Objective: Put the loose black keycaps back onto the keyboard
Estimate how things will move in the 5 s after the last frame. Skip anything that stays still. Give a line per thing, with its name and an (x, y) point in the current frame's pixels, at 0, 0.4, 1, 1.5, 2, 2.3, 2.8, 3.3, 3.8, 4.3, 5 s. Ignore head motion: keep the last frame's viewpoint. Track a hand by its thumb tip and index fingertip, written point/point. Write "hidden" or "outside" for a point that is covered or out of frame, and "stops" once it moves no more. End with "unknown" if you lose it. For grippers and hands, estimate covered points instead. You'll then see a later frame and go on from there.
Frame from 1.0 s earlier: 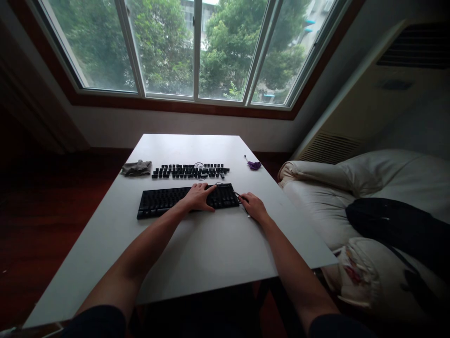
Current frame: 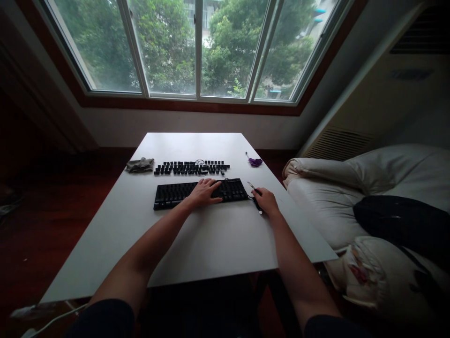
wire keycap puller: (254, 189) (241, 175) (183, 178) (169, 179) (173, 183) (172, 183) (172, 183) (171, 183) (174, 181) (175, 181) (171, 185)
left hand: (222, 200)/(222, 183) (184, 189)/(184, 183) (159, 186)/(161, 185) (160, 190)/(166, 188) (165, 197)/(164, 196) stops
right hand: (254, 191)/(253, 193) (242, 178)/(238, 180) (185, 183)/(182, 182) (168, 181)/(166, 180) (172, 182)/(171, 182) (171, 183)/(171, 183) (171, 186)/(171, 186) (170, 189)/(170, 188) (170, 185)/(169, 185) (172, 186)/(172, 184) (169, 190)/(168, 187)

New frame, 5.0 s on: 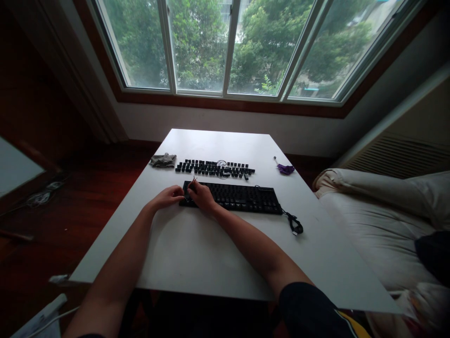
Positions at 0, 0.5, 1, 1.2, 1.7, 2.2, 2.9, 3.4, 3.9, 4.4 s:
wire keycap puller: (192, 186) (190, 189) (198, 182) (199, 181) (198, 182) (198, 182) (199, 180) (194, 181) (191, 190) (192, 184)
wide black keycap: hidden hidden (182, 191) (180, 189) (175, 176) stops
left hand: (185, 198)/(183, 197) (184, 198)/(182, 197) (183, 195)/(181, 195) (180, 190)/(180, 189) (172, 176)/(173, 175) (172, 175)/(173, 171) (174, 177)/(177, 172) stops
right hand: (190, 190)/(189, 187) (188, 192)/(187, 189) (195, 183)/(194, 183) (196, 183)/(195, 182) (195, 184)/(195, 183) (196, 185)/(194, 183) (196, 182)/(197, 182) (193, 186)/(195, 188) (192, 196)/(191, 194) (193, 191)/(194, 191)

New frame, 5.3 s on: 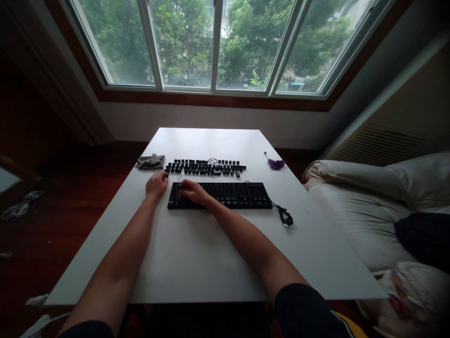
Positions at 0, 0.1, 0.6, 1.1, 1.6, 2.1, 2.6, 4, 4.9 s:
wire keycap puller: (179, 185) (179, 185) (179, 185) (192, 175) (191, 175) (194, 175) stops
black keycap: hidden hidden hidden (187, 183) (186, 183) (188, 182) (189, 183) (173, 177) (169, 176)
left hand: (167, 179)/(167, 175) (166, 179)/(167, 174) (167, 179)/(168, 174) (176, 180)/(179, 179) (185, 185)/(186, 183) (185, 185)/(187, 176) (187, 187)/(191, 183) (172, 179)/(174, 176) (166, 180)/(171, 173)
right hand: (179, 193)/(182, 191) (179, 192)/(181, 190) (178, 189)/(182, 187) (189, 178)/(191, 178) (189, 178)/(190, 177) (192, 176)/(194, 177) stops

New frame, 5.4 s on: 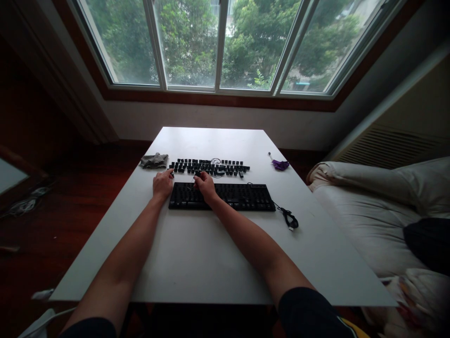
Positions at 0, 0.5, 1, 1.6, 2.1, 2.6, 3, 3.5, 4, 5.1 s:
wire keycap puller: (198, 174) (198, 173) (198, 174) (198, 174) (196, 176) (186, 181) (181, 185) (184, 189) (188, 185) (200, 174)
left hand: (169, 180)/(173, 170) (170, 180)/(174, 171) (166, 178)/(170, 171) (166, 179)/(167, 172) (167, 178)/(168, 172) (184, 185)/(187, 183) (182, 187)/(185, 183) (183, 186)/(186, 183) (183, 185)/(186, 182) (190, 183)/(192, 178)
right hand: (194, 177)/(199, 179) (194, 177)/(198, 178) (194, 176)/(198, 178) (194, 177)/(198, 178) (195, 176)/(196, 180) (185, 186)/(186, 187) (182, 191)/(182, 191) (187, 195)/(183, 192) (189, 190)/(187, 188) (198, 175)/(199, 175)

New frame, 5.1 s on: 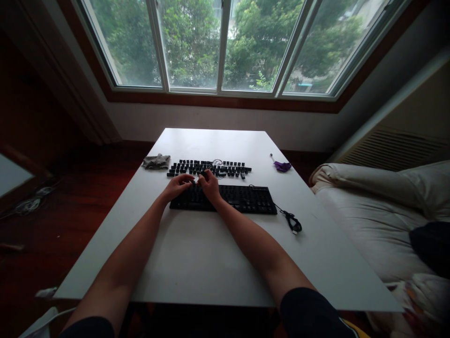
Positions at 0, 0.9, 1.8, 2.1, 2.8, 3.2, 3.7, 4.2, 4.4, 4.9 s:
small black keycap: (195, 182) (193, 182) (197, 183) (197, 181) (195, 181) (187, 179) (180, 180) (173, 176) stops
left hand: (192, 184)/(194, 179) (191, 188)/(194, 177) (195, 190)/(200, 185) (196, 187)/(200, 183) (196, 185)/(198, 181) (190, 180)/(191, 175) (181, 180)/(182, 179) (171, 178)/(173, 175) (170, 180)/(173, 176) (171, 182)/(175, 178)

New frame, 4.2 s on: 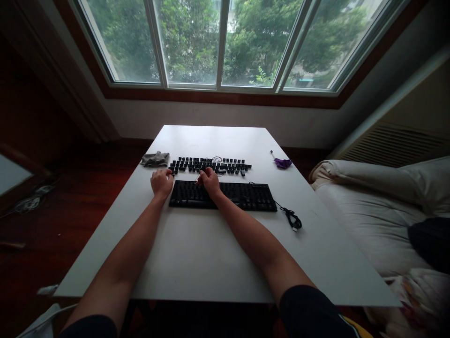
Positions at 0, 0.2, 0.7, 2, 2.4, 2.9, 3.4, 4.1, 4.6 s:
small black keycap: (172, 174) (172, 175) (172, 176) (172, 180) (174, 178) (174, 178) (175, 177) (176, 177) (180, 177)

